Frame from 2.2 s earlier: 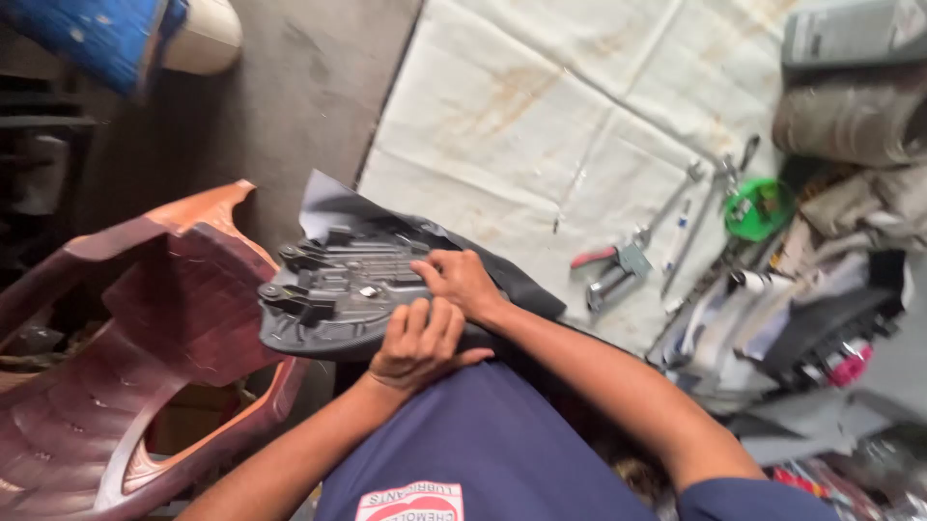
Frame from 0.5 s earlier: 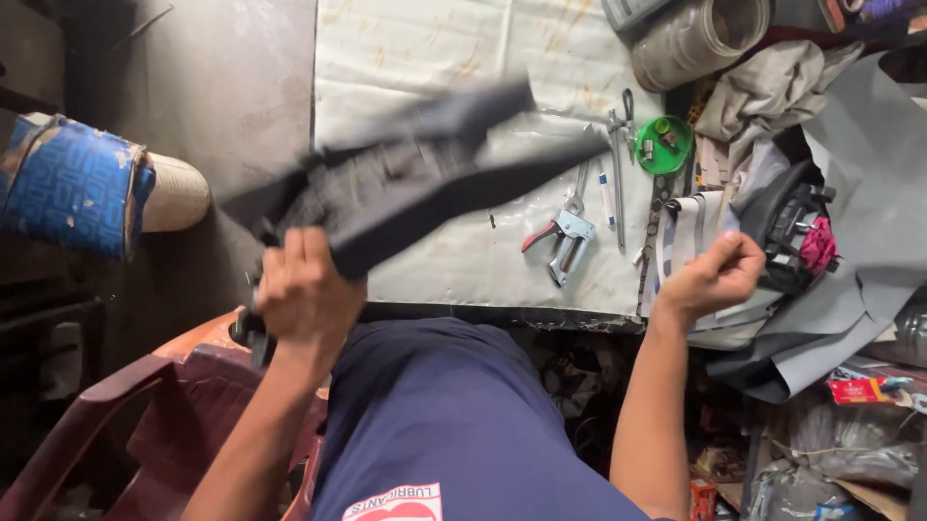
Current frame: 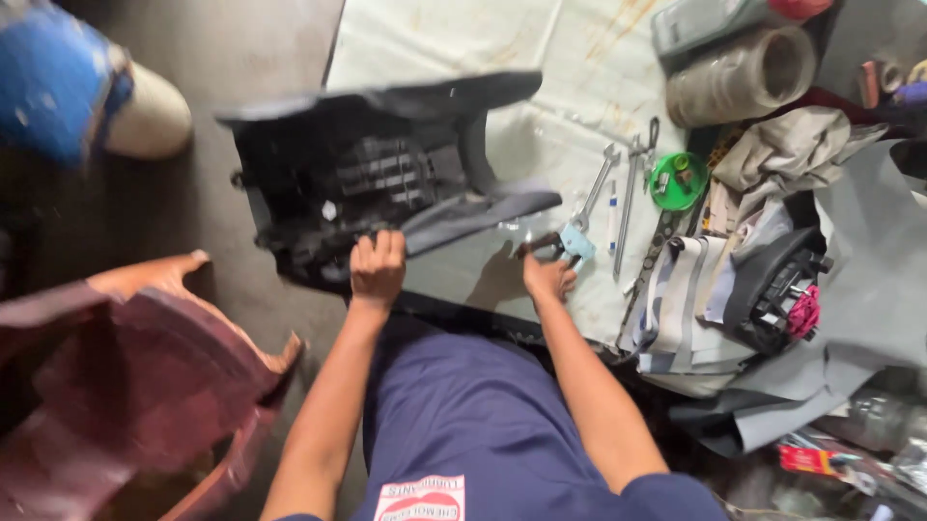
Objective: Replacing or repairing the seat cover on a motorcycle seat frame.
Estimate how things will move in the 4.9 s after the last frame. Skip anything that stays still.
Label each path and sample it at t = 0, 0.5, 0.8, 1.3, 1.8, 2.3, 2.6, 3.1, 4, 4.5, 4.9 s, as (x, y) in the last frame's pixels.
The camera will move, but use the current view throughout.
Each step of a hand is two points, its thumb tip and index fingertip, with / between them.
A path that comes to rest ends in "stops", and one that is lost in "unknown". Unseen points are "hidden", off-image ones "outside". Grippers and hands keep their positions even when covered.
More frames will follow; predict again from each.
motorcycle seat with dark gray cover: (374, 181) (363, 180) (371, 177) (367, 168) (366, 178) (369, 159) (446, 207) (404, 162) (409, 160) (413, 192) (362, 273)
metal staple gun with red handle: (571, 245) (567, 266) (462, 280) (422, 264) (426, 246) (535, 252) (555, 264) stops
left hand: (394, 236)/(394, 242) (381, 260)/(388, 250) (385, 263)/(390, 252) (384, 256)/(384, 243) (390, 261)/(385, 241) (400, 230)/(390, 209) (380, 189)/(367, 180) (430, 134)/(393, 92) (453, 110)/(407, 100) (452, 171)/(420, 130) (420, 309)/(425, 245)
right hand: (522, 249)/(570, 262) (546, 267)/(550, 282) (463, 301)/(456, 297) (415, 278)/(429, 286) (409, 257)/(432, 272) (513, 268)/(546, 243) (531, 205)/(588, 154) (413, 221)/(420, 196) (456, 113)/(492, 108) (461, 173)/(515, 163) (463, 298)/(482, 288)

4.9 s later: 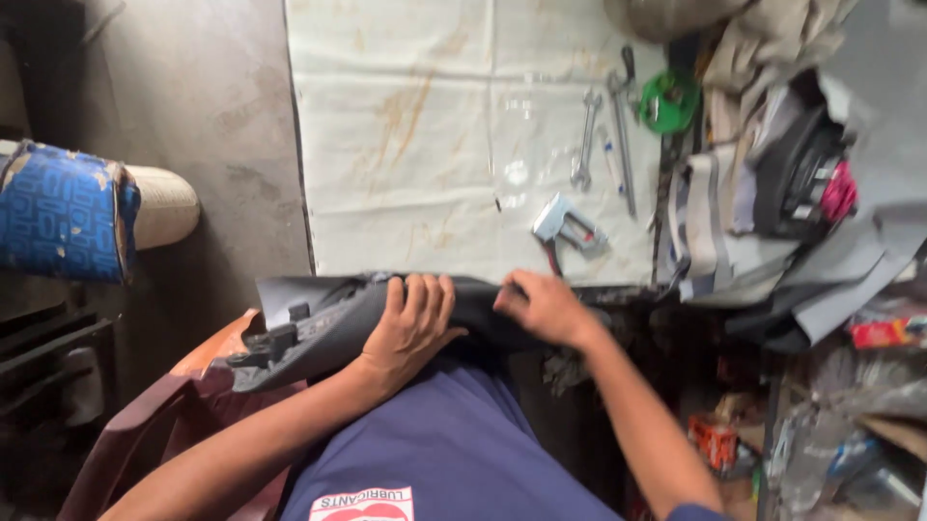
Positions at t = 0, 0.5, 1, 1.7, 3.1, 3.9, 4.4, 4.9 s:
motorcycle seat with dark gray cover: (398, 318) (404, 332) (405, 329) (404, 332) (392, 259) (374, 253) (362, 255) (403, 249)
left hand: (460, 330)/(440, 275) (462, 348)/(471, 311) (473, 352)/(477, 329) (496, 345)/(484, 320) (466, 173)/(433, 183) (388, 217)/(384, 172) (410, 210)/(379, 190) (414, 257)/(391, 224)
right hand: (495, 303)/(511, 283) (454, 307)/(461, 315) (449, 326)/(458, 323) (414, 308)/(453, 314) (460, 315)/(462, 310) (386, 254)/(393, 211) (412, 212)/(439, 167) (419, 258)/(434, 205)

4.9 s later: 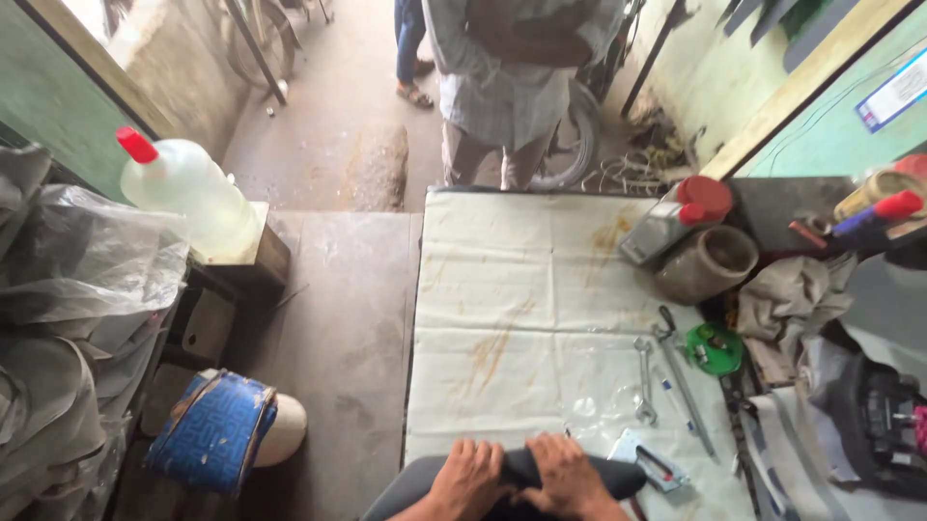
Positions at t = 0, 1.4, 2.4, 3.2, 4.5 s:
motorcycle seat with dark gray cover: (500, 485) outside outside outside outside
left hand: (510, 496)/(491, 457) outside/(536, 515) outside outside outside
right hand: (516, 497)/(531, 441) outside outside (498, 518)/outside outside

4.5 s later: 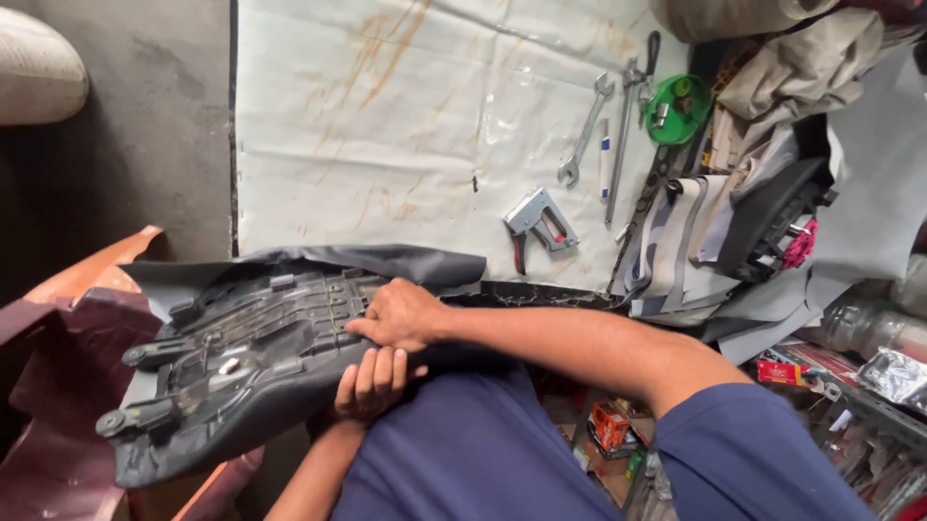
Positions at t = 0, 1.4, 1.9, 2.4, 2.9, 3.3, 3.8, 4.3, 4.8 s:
motorcycle seat with dark gray cover: (290, 347) (296, 330) (362, 247) (347, 272) (341, 273) (344, 274) (392, 170) (359, 128) (347, 140)
metal staple gun with red handle: (539, 226) (539, 226) (539, 226) (539, 226) (539, 226) (539, 226) (539, 226) (537, 216) (441, 288)
left hand: (423, 365)/(400, 346) (408, 330)/(374, 306) (419, 198)/(372, 191) (407, 241)/(361, 216) (398, 275)/(375, 221) (387, 275)/(372, 243) (384, 254)/(391, 243) (381, 213)/(379, 212) (362, 241)/(384, 231)
right hand: (349, 329)/(381, 333) (366, 292)/(385, 292) (347, 306)/(387, 246) (392, 205)/(404, 211) (401, 222)/(409, 234) (395, 224)/(403, 240) (436, 242)/(459, 244) (504, 250)/(552, 211) (446, 307)/(437, 296)

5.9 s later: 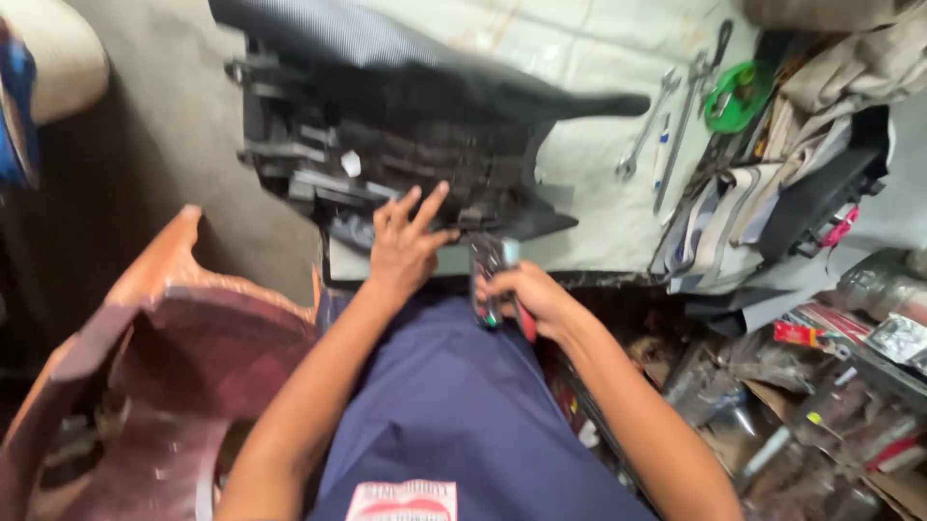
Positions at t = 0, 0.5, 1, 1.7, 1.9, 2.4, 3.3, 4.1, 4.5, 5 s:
motorcycle seat with dark gray cover: (406, 130) (408, 129) (421, 143) (410, 135) (403, 128) (430, 151) (479, 188) (488, 210) (507, 180) (510, 156)
metal staple gun with red handle: (492, 275) (509, 261) (506, 294) (467, 261) (470, 266) (579, 266) (615, 228) stops
left hand: (430, 242)/(453, 234) (436, 241)/(451, 237) (424, 247)/(457, 232) (415, 246)/(430, 232) (414, 244)/(431, 229) (430, 248)/(444, 234) (457, 220)/(389, 167) (468, 11)/(460, 2) outside/(481, 4) (466, 2)/outside
right hand: (484, 285)/(479, 278) (496, 255)/(496, 265) (505, 304)/(494, 294) (459, 257)/(457, 262) (459, 264)/(463, 271) (568, 253)/(562, 259) (499, 236)/(542, 218) (487, 197)/(555, 162) (522, 149)/(576, 115) (489, 8)/(517, 11)

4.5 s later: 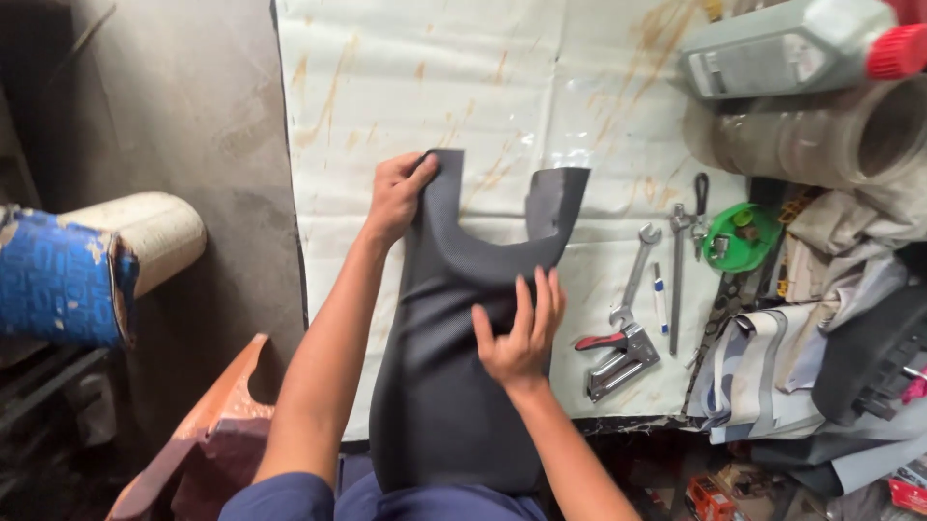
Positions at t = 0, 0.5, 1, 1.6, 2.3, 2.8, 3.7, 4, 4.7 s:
motorcycle seat with dark gray cover: (463, 340) (453, 326) (425, 298) (445, 316) (467, 328) (476, 352) outside outside outside
left hand: (432, 160)/(436, 177) (411, 187)/(400, 174) (432, 168)/(443, 151) (456, 152)/(444, 158) (457, 189)/(399, 156) (458, 208)/(409, 185) outside outside outside
right hand: (474, 311)/(522, 279) (427, 194)/(452, 194) (446, 163)/(441, 150) (464, 154)/(472, 192) (455, 144)/(469, 189) (567, 328)/(568, 319) outside outside outside

